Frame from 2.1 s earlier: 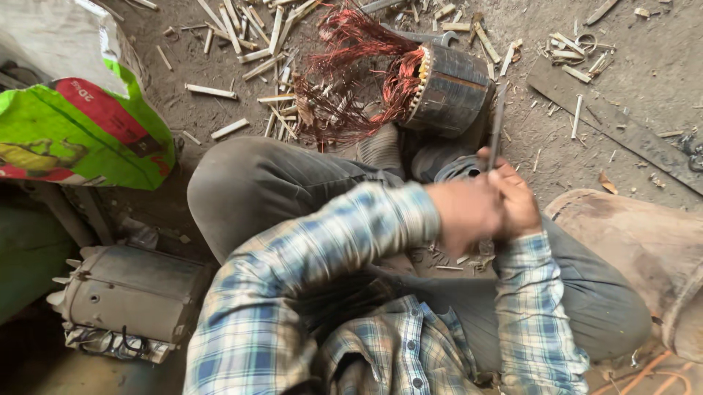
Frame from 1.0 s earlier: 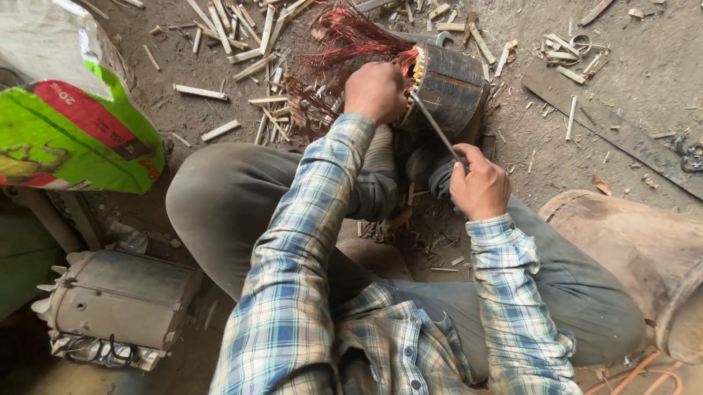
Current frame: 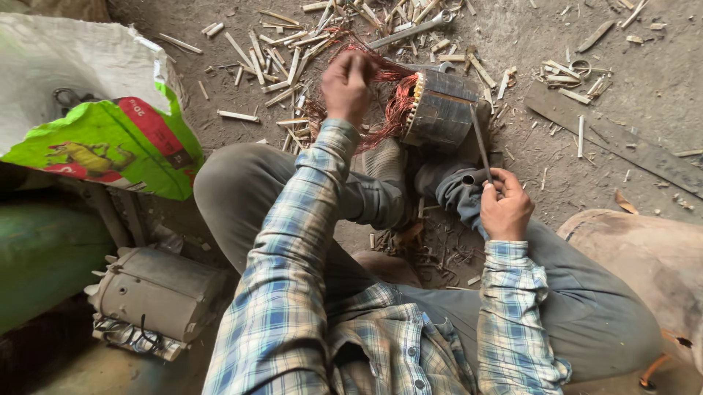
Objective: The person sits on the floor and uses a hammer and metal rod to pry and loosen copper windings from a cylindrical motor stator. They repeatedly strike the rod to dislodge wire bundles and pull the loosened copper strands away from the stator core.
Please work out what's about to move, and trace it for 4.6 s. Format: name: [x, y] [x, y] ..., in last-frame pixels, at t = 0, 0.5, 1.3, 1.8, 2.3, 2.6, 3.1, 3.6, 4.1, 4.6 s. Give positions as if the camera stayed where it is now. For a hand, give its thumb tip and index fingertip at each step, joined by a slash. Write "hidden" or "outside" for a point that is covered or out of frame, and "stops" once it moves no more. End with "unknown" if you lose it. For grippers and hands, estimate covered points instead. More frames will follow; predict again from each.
thin metal rod: [483, 154] [447, 160] [461, 152] [440, 162] [433, 148] [428, 146] [418, 148] [420, 153] [425, 144] [426, 136]
hammer with pipe handle: [481, 172] [481, 172] [481, 172] [481, 172] [481, 172] [481, 172] [481, 172] [481, 172] [490, 169] [499, 127]
bundle of copper windings: [371, 82] [437, 104] [437, 104] [374, 77] [365, 83] stops
left hand: [359, 51]/[370, 57] [517, 149]/[532, 142] [490, 95]/[495, 78] [397, 93]/[396, 80] [400, 126]/[388, 113] [400, 128]/[392, 111] [398, 130]/[390, 118] [422, 180]/[430, 164] [441, 174]/[443, 168] [453, 185]/[455, 175]
right hand: [490, 183]/[493, 173] [451, 179]/[452, 168] [465, 181]/[468, 169] [451, 188]/[453, 173] [447, 171]/[444, 156] [442, 171]/[440, 160] [421, 160]/[423, 148] [491, 176]/[496, 168] [480, 170]/[517, 157] [463, 155]/[474, 141]

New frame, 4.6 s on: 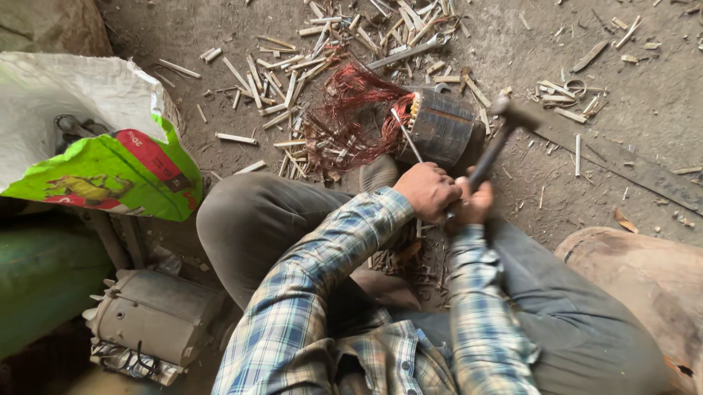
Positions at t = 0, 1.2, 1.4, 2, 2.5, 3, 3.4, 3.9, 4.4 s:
thin metal rod: [421, 160] [410, 171] [407, 159] [399, 158] [441, 206] [442, 185] [434, 180] [440, 173] [436, 172]
hammer with pipe handle: [494, 148] [404, 143] [477, 149] [444, 134] [504, 179] [498, 174] stops
left hand: [448, 209]/[450, 198] [449, 190]/[432, 187] [448, 191]/[433, 189] [468, 195]/[447, 188] [489, 270]/[474, 250] [474, 248]/[470, 230] [465, 234]/[452, 219] [474, 219]/[481, 192] [464, 217]/[463, 202]
right hand: [458, 176]/[469, 161] [413, 166]/[422, 149] [459, 173]/[465, 160] [464, 167]/[460, 148] [481, 178]/[484, 186] [480, 184]/[478, 184] stops

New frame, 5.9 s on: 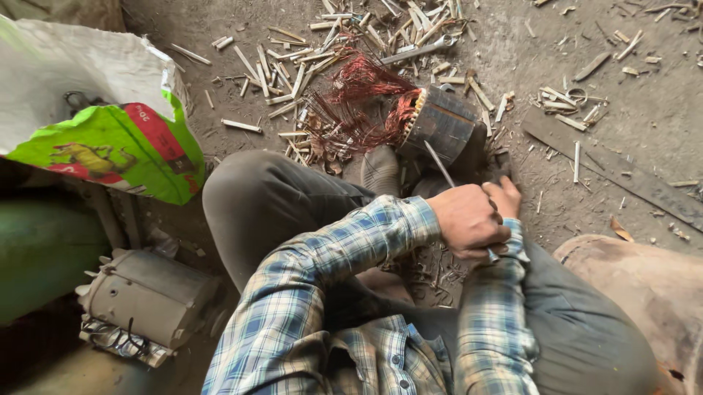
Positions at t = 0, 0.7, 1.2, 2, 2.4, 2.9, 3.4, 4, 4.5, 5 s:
thin metal rod: [458, 197] [560, 270] [533, 249] [476, 236] [437, 198] [441, 173] [413, 155] [394, 157] [408, 179] [449, 172]
hammer with pipe handle: [495, 172] [484, 182] stops
bundle of copper windings: [362, 99] [363, 101] [368, 93] [353, 120] [356, 121] [358, 127] [356, 124] [346, 116] [355, 119] [356, 119]
left hand: [486, 253]/[490, 233] [418, 136]/[445, 84] [361, 141]/[363, 127] [380, 163]/[378, 155] [388, 160]/[387, 161] [396, 165]/[398, 168] [401, 165]/[401, 172] [400, 148]/[396, 152] [395, 130]/[391, 133] [320, 108]/[345, 123]
right hand: [496, 179]/[489, 182] [577, 264]/[567, 258] [525, 253]/[529, 240] [468, 244]/[465, 230] [454, 237]/[457, 221] [461, 202]/[458, 184] [423, 182]/[422, 165] [406, 187]/[405, 176] [418, 196]/[415, 181] [473, 199]/[472, 185]

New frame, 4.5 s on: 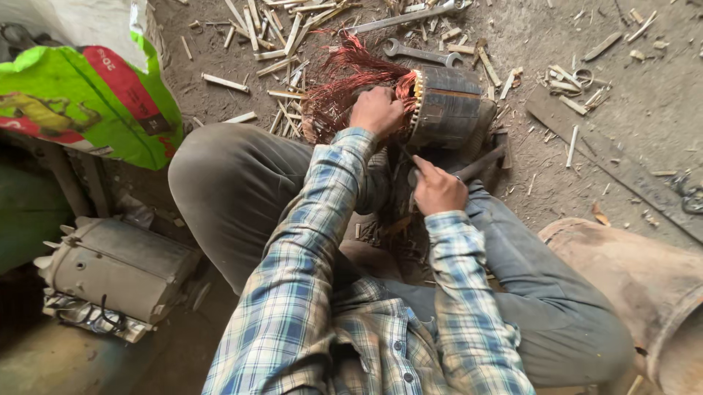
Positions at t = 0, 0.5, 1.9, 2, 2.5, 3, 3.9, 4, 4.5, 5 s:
thin metal rod: [409, 155] [453, 150] [421, 152] [424, 151] [435, 136] [406, 129] [431, 166] [435, 172] [461, 175] [444, 173]
left hand: [397, 100]/[392, 103] [317, 69]/[344, 88] [402, 108]/[397, 92] [408, 117]/[401, 92] [438, 165]/[455, 140] [430, 156]/[426, 153] [406, 101]/[400, 99] [403, 99]/[400, 98] [384, 102]/[385, 104] [407, 102]/[398, 91]
right hand: [418, 173]/[416, 157] [476, 180]/[476, 165] [423, 179]/[429, 170] [430, 178]/[435, 168] [462, 159]/[460, 158] [441, 154]/[445, 157] [450, 191]/[451, 183] [460, 205]/[461, 199] [478, 212]/[480, 204] [464, 210]/[464, 203]

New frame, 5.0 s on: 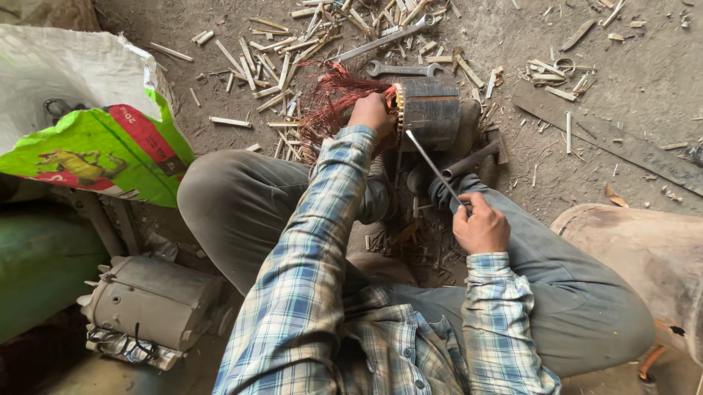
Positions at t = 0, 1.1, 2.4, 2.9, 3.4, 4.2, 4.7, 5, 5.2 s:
thin metal rod: [438, 173] [452, 169] [451, 163] [437, 168] [441, 158] [445, 165] [376, 139] [375, 138] [370, 138]
left hand: [394, 114]/[385, 106] [384, 106]/[386, 122] [175, 123]/[212, 129] [548, 107]/[568, 132] outside [409, 144]/[407, 127] [383, 156]/[392, 161] [384, 153]/[390, 159] [380, 154]/[385, 160]
right hand: [463, 206]/[463, 199] [475, 204]/[474, 196] [473, 198]/[473, 190] [443, 195]/[446, 182] [447, 203]/[451, 194] [443, 192]/[444, 174] outside [668, 291]/[654, 291] [670, 297]/[658, 295]

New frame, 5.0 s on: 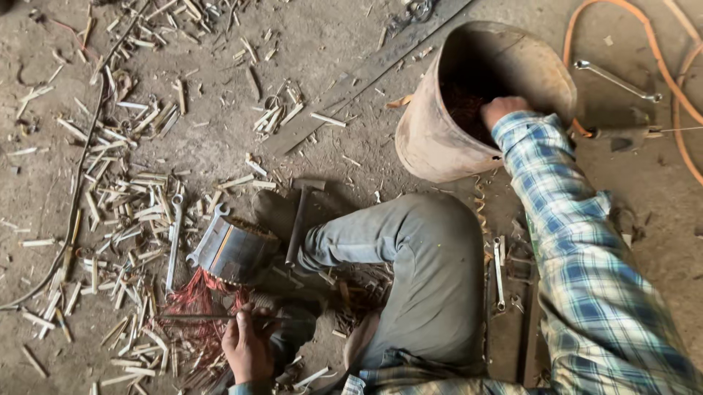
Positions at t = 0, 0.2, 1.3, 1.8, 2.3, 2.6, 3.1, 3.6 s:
thin metal rod: [222, 317] [223, 318] [258, 292] [261, 273] [220, 272] [240, 245] [286, 226] [287, 222]
bundle of copper windings: [201, 307] [201, 307] [201, 307] [201, 307] [201, 307] [201, 307] [190, 320] [201, 307]
left hand: [240, 313]/[253, 306] [242, 314]/[254, 306] [255, 299]/[269, 296] [285, 286]/[292, 288] [251, 278]/[258, 272] [243, 269]/[239, 251] [224, 286]/[224, 287] [208, 294]/[208, 292]

